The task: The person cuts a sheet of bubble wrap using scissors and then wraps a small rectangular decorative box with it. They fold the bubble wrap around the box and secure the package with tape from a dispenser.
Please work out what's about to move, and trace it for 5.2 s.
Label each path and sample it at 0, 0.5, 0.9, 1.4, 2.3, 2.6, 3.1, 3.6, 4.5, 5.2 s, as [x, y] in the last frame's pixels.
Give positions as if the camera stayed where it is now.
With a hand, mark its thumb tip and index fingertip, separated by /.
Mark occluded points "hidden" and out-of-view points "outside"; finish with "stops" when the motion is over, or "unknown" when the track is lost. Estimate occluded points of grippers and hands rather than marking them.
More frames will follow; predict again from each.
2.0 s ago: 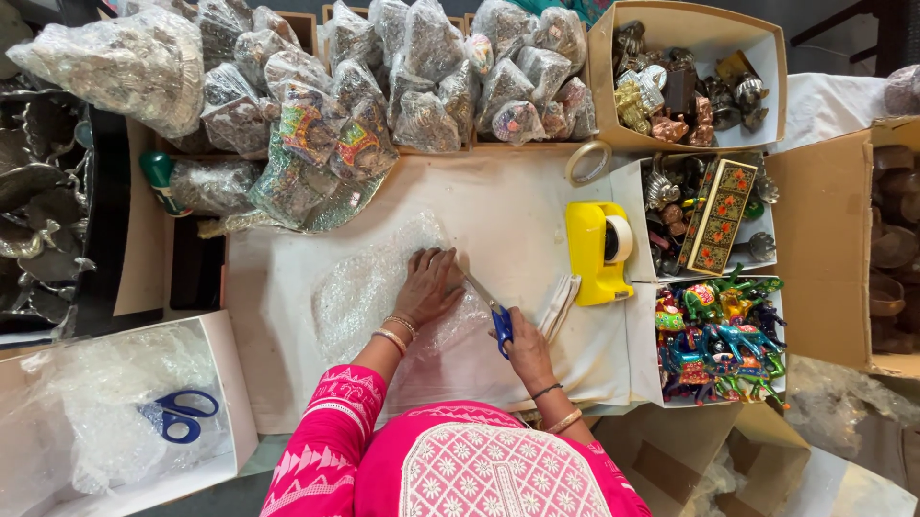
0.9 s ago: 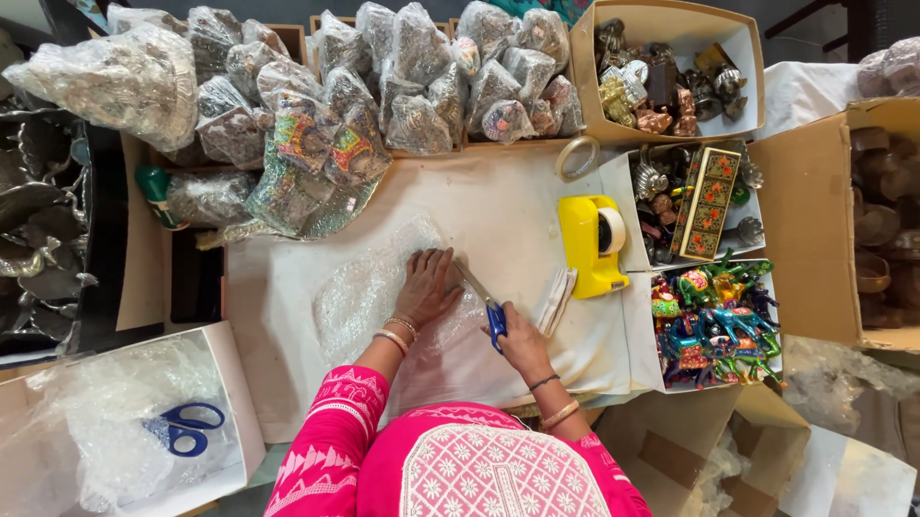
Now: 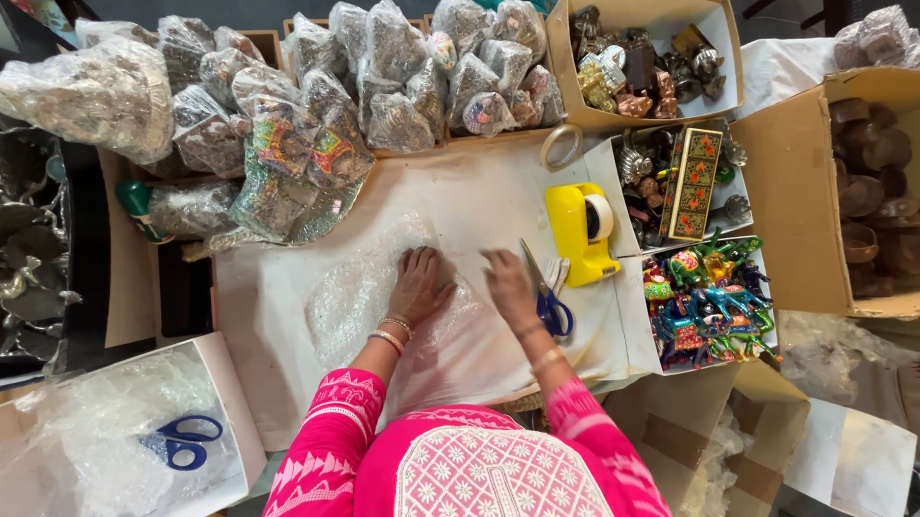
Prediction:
clear bubble wrap sheet: [388, 292] [388, 292] [390, 291] [383, 290] [428, 273] [420, 280] stops
left hand: [454, 288]/[438, 254] [453, 287]/[439, 255] [454, 286]/[441, 256] [425, 307]/[415, 279] [421, 307]/[416, 280] [434, 319]/[428, 285] [435, 321]/[431, 286] [441, 328]/[436, 289] [383, 339]/[350, 302] [356, 346]/[335, 312]
right hand: [486, 271]/[482, 253] [536, 247]/[537, 246] [528, 316]/[538, 308] [461, 303]/[472, 285] [530, 318]/[531, 322] [546, 344]/[545, 336] [559, 340]/[560, 336] [550, 330]/[556, 328] [457, 328]/[451, 294] [447, 322]/[440, 289]

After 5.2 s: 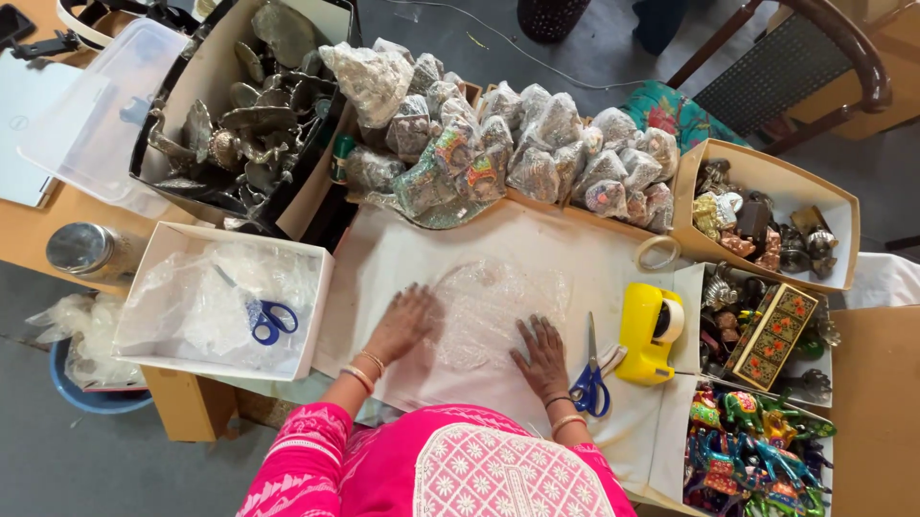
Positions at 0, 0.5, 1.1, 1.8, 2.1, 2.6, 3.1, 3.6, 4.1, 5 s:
rectangular floral painted box: [773, 337] [773, 337] [773, 337] [773, 337] [773, 337] [773, 337] [759, 325] [620, 301] [502, 311] [519, 319]
left hand: [429, 328]/[430, 292] [415, 338]/[428, 300] [435, 342]/[456, 300] [432, 333]/[440, 287] [414, 292]/[416, 283] [426, 308]/[431, 302] [442, 315]/[464, 307] [448, 318]/[459, 295] [438, 307]/[450, 290] [478, 323]/[493, 292]
right hand: [511, 350]/[520, 319] [514, 349]/[523, 319] [522, 359]/[533, 319] [527, 361]/[543, 328] [524, 360]/[541, 328] [614, 338]/[634, 322] [720, 344]/[783, 346] [626, 343]/[658, 318] [533, 342]/[531, 297] [580, 336]/[597, 318]

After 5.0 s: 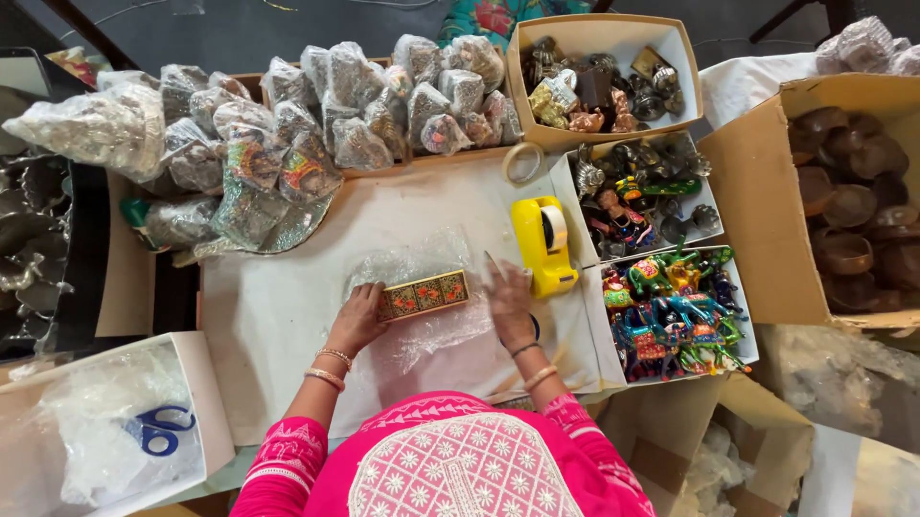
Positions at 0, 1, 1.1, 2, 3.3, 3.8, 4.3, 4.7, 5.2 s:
rectangular floral painted box: [424, 296] [423, 289] [416, 295] [418, 295] [418, 289] [411, 287] [413, 289] [415, 276] [419, 280]
small white cloth: hidden [413, 286] [445, 275] [471, 276] [479, 276] [429, 304] [420, 300] [437, 237] [465, 243]
left hand: [387, 322]/[385, 286] [385, 320]/[362, 270] [387, 323]/[361, 270] [388, 321]/[374, 288] [384, 297]/[378, 281] [370, 282]/[375, 272] [371, 284]/[377, 272] [373, 281]/[383, 270] [374, 293]/[386, 278]
right hand: [484, 285]/[490, 261] [377, 311]/[366, 288] [397, 296]/[393, 282] [457, 285]/[461, 260] [466, 296]/[470, 278] [427, 305]/[429, 292] [428, 311]/[427, 305] [418, 266]/[413, 248] [475, 244]/[466, 238]

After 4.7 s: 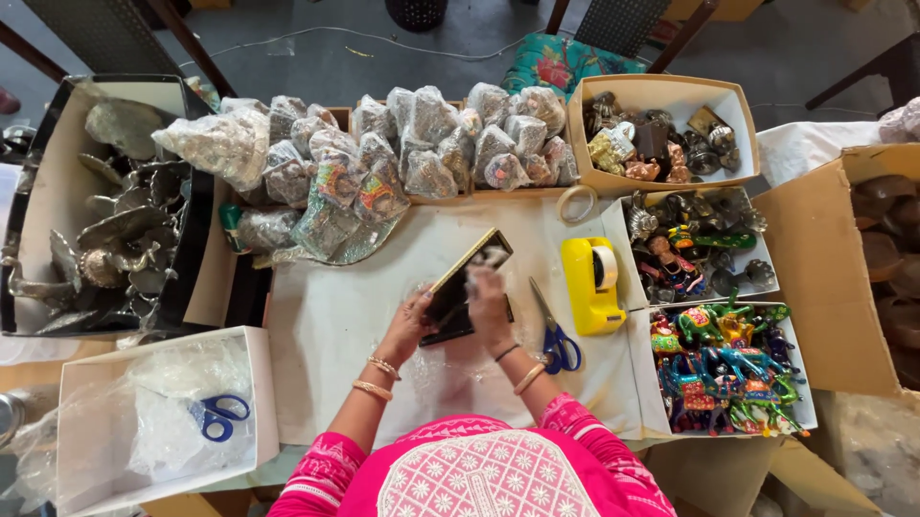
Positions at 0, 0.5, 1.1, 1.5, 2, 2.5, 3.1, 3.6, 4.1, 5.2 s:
clear bubble wrap sheet: [463, 342] [463, 342] [463, 342] [463, 342] [463, 342] [472, 319] [471, 300] [471, 300] [477, 284] [472, 303]
rectangular floral painted box: [464, 294] [469, 298] [479, 314] [477, 317] [481, 329] [488, 283] [469, 294] stops
small white cloth: [490, 260] [517, 268] [564, 292] stops
left hand: [426, 295]/[435, 286] [426, 306]/[438, 294] [442, 347]/[453, 320] [441, 346]/[445, 304] [430, 349]/[444, 317] [436, 339]/[411, 281] [434, 327]/[412, 268] [412, 298]/[418, 274] [451, 260]/[450, 230] [451, 313]/[459, 279]
right hand: [471, 284]/[469, 267] [527, 269]/[519, 263] [533, 318]/[534, 302] [516, 313]/[519, 299] [506, 333]/[508, 300] [511, 309]/[523, 283] [494, 317]/[503, 288] [494, 318]/[500, 279] [493, 318]/[502, 278] [501, 269]/[490, 251]

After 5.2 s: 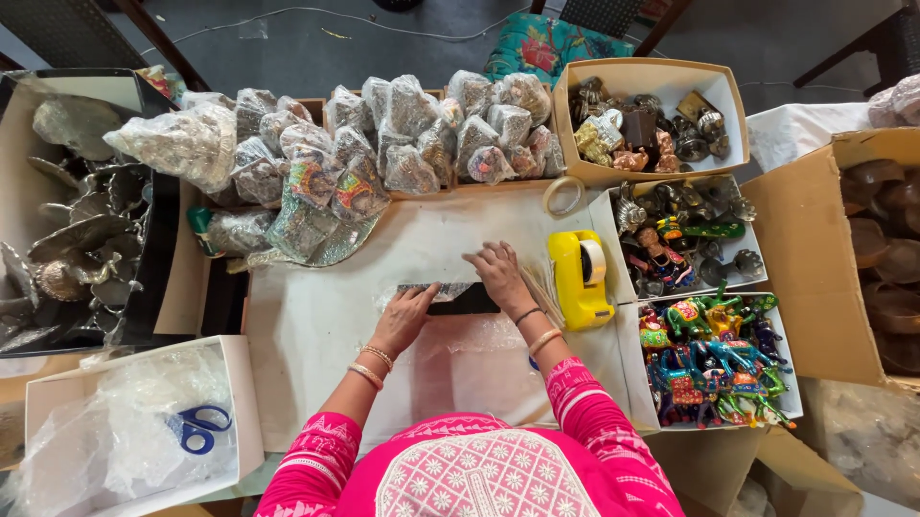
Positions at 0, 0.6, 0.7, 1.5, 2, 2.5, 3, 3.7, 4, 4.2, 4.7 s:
left hand: [429, 317]/[436, 283] [423, 315]/[443, 302] [422, 317]/[443, 303] [420, 323]/[438, 306] [410, 324]/[427, 308] [433, 355]/[429, 323] [435, 313]/[433, 306] [432, 293]/[426, 283] [432, 292]/[423, 282] [432, 293]/[419, 283] [414, 305]/[393, 287]
right hand: [479, 270]/[467, 253] [497, 314]/[504, 314] [497, 317]/[504, 318] [479, 323]/[457, 313] [469, 318]/[452, 309] [466, 321]/[452, 307] [457, 341]/[457, 312] [473, 295]/[467, 282] [477, 294]/[454, 290] stops

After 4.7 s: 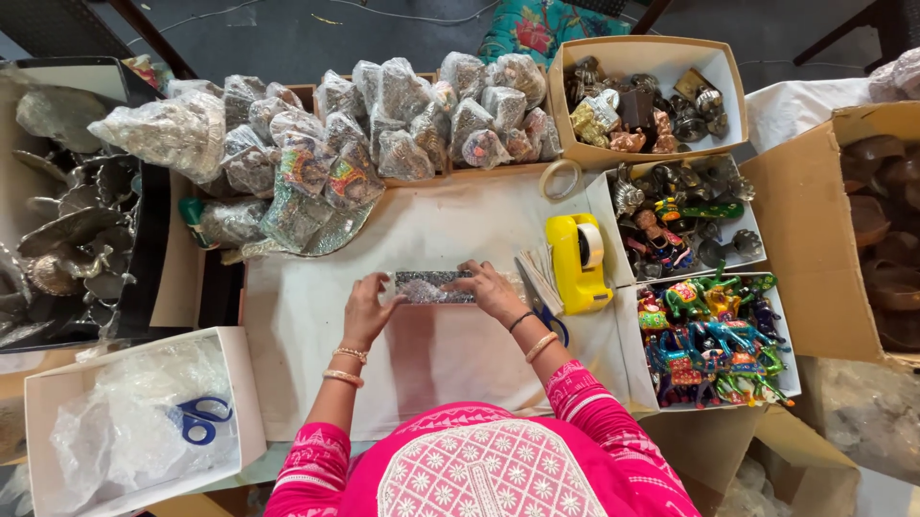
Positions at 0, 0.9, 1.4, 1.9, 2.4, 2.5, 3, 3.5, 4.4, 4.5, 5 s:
left hand: [407, 299]/[386, 281] [449, 295]/[453, 291] [441, 296]/[471, 287] [444, 298]/[475, 290] [441, 297]/[483, 288] stops
right hand: [475, 290]/[444, 288] [475, 290]/[465, 267] [511, 286]/[519, 266] [498, 294]/[506, 283] [496, 291]/[502, 276] [496, 289]/[503, 280] [502, 289]/[502, 276] [515, 284]/[514, 269] [501, 287]/[504, 279] [499, 281]/[504, 274] [503, 282]/[508, 273]

